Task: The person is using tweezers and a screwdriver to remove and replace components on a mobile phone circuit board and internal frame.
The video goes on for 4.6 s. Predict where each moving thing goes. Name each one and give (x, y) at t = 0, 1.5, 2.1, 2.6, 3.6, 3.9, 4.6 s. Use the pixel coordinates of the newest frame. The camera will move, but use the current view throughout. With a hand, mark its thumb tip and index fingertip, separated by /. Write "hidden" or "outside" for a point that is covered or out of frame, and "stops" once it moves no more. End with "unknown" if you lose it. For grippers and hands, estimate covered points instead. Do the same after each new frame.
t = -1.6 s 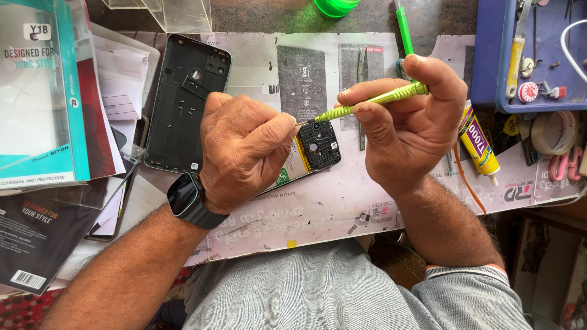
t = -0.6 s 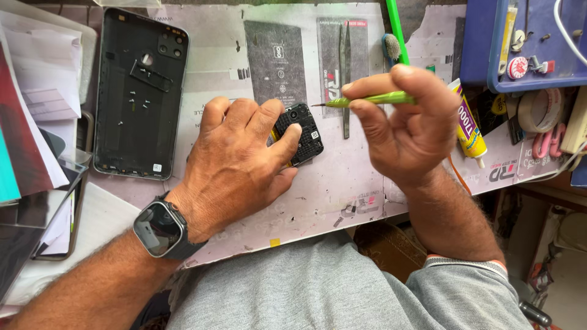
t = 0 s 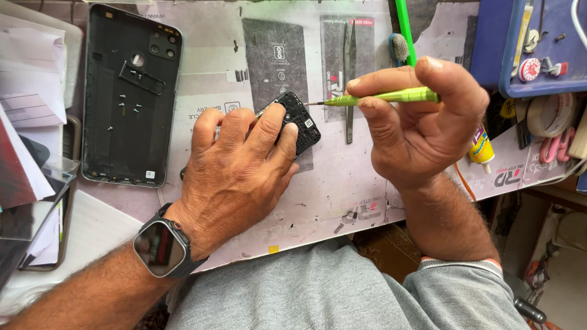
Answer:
green precision screwdriver: (378, 98) (352, 105) (344, 108) (332, 113) (309, 123) stops
left hand: (290, 168)/(293, 123) (286, 169)/(290, 134) (288, 173)/(290, 136) (288, 174)/(291, 137) stops
right hand: (367, 104)/(428, 64) (336, 115)/(371, 75) (329, 118)/(359, 80) (309, 131)/(316, 123) (320, 124)/(315, 116) (315, 127)/(309, 114) (308, 132)/(310, 111)

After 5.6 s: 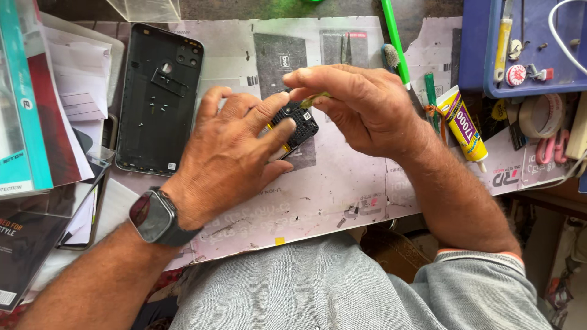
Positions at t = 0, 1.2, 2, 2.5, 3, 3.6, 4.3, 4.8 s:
green precision screwdriver: (314, 99) (347, 64) (335, 58) (332, 70) hidden hidden hidden hidden
opened phone with exposed battery: (273, 137) (266, 140) (265, 137) (264, 138) (261, 139) stops
left hand: (287, 169)/(290, 125) (272, 164)/(277, 113) (277, 167)/(274, 103) stops
right hand: (313, 101)/(304, 74) (344, 59)/(348, 32) (337, 51)/(345, 27) (328, 73)/(341, 44) (308, 108)/(311, 90) (301, 110)/(303, 86) stops

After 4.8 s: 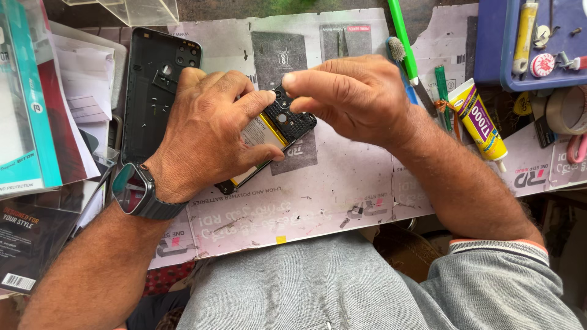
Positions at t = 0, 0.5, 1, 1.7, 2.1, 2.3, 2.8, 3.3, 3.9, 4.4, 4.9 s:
green precision screwdriver: hidden hidden hidden (206, 47) (119, 57) (120, 58) (143, 49) (347, 45) (338, 54) stops
opened phone with exposed battery: (261, 134) (262, 134) (262, 136) (258, 137) (263, 133) (265, 134) (259, 139) (275, 138) stops
left hand: (277, 162)/(272, 102) (277, 158)/(273, 101) (277, 160)/(274, 100) (278, 134)/(271, 104) (279, 137)/(281, 118) (280, 139)/(281, 117) (281, 133)/(276, 111) (273, 105)/(262, 101) (279, 113)/(273, 97) (279, 111)/(270, 100) (275, 106)/(270, 110)
right hand: (292, 107)/(293, 80) (297, 102)/(294, 86) (300, 103)/(299, 88) (204, 43)/(207, 16) (112, 64)/(90, 32) (114, 66)/(94, 33) (133, 51)/(131, 18) (373, 20)/outside (359, 32)/(369, 3) (358, 30)/outside (360, 34)/(372, 10)

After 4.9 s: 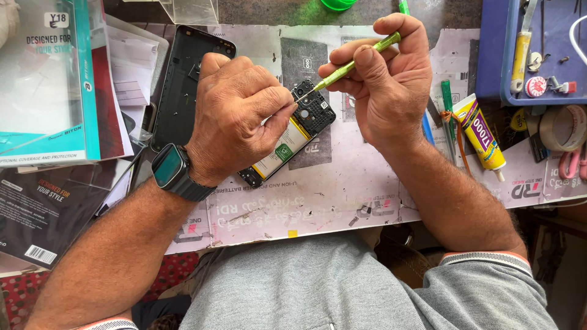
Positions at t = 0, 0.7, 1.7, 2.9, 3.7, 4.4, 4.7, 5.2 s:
green precision screwdriver: (350, 66) (349, 74) (378, 74) (367, 73) hidden hidden (344, 80) (341, 79)
opened phone with exposed battery: (286, 136) (286, 136) (288, 129) (291, 129) (288, 131) (294, 128) stops
left hand: (292, 105)/(289, 107) (294, 106)/(287, 111) (298, 135)/(298, 105) (298, 136)/(300, 105) (300, 135)/(301, 103) (311, 151)/(311, 77) (310, 151)/(310, 76) (311, 141)/(313, 87)
right hand: (368, 50)/(379, 32) (361, 63)/(379, 40) (373, 74)/(397, 49) (357, 77)/(378, 50) (335, 92)/(337, 68) (331, 91)/(333, 66) (335, 84)/(337, 63) (336, 83)/(338, 58)

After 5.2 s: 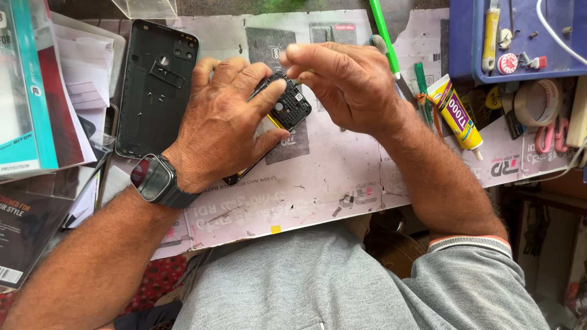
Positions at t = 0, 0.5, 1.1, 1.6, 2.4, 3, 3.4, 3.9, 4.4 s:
green precision screwdriver: (303, 73) (305, 72) (309, 71) (302, 66) (100, 60) (294, 16) (315, 54) (312, 66) (318, 55)
opened phone with exposed battery: (269, 123) (269, 121) (267, 122) (258, 117) (249, 122) (240, 126) stops
left hand: (283, 138)/(280, 82) (286, 138)/(280, 84) (284, 139)/(279, 84) (289, 138)/(269, 86) (276, 120)/(276, 113) (263, 107)/(246, 106) (262, 93)/(244, 70) (259, 86)/(250, 91) (240, 90)/(234, 80)
right hand: (300, 78)/(297, 51) (296, 86)/(299, 61) (291, 78)/(297, 48) (291, 57)/(302, 23) (95, 70)/(83, 35) (293, 12)/outside (319, 55)/(347, 31) (314, 65)/(343, 40) (336, 49)/(364, 24)

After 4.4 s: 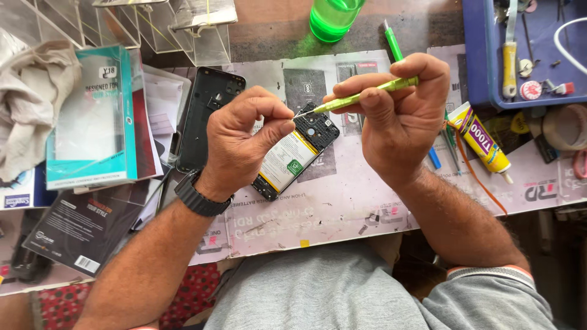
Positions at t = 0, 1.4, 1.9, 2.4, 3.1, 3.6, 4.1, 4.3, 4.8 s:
green precision screwdriver: (358, 98) (350, 104) (354, 99) (401, 100) (367, 132) (364, 131) (354, 130) (356, 131) (360, 132)
opened phone with exposed battery: (293, 154) (293, 154) (293, 154) (302, 150) (307, 147) stops
left hand: (293, 126)/(288, 118) (289, 129)/(284, 117) (293, 131)/(282, 89) (316, 156)/(316, 117) (316, 165)/(317, 128) stops
right hand: (373, 93)/(397, 73) (362, 103)/(388, 88) (366, 95)/(392, 81) (402, 102)/(429, 69) (364, 138)/(381, 120) (362, 135)/(377, 118) (357, 135)/(361, 120) (357, 137)/(363, 121) (359, 136)/(370, 119)

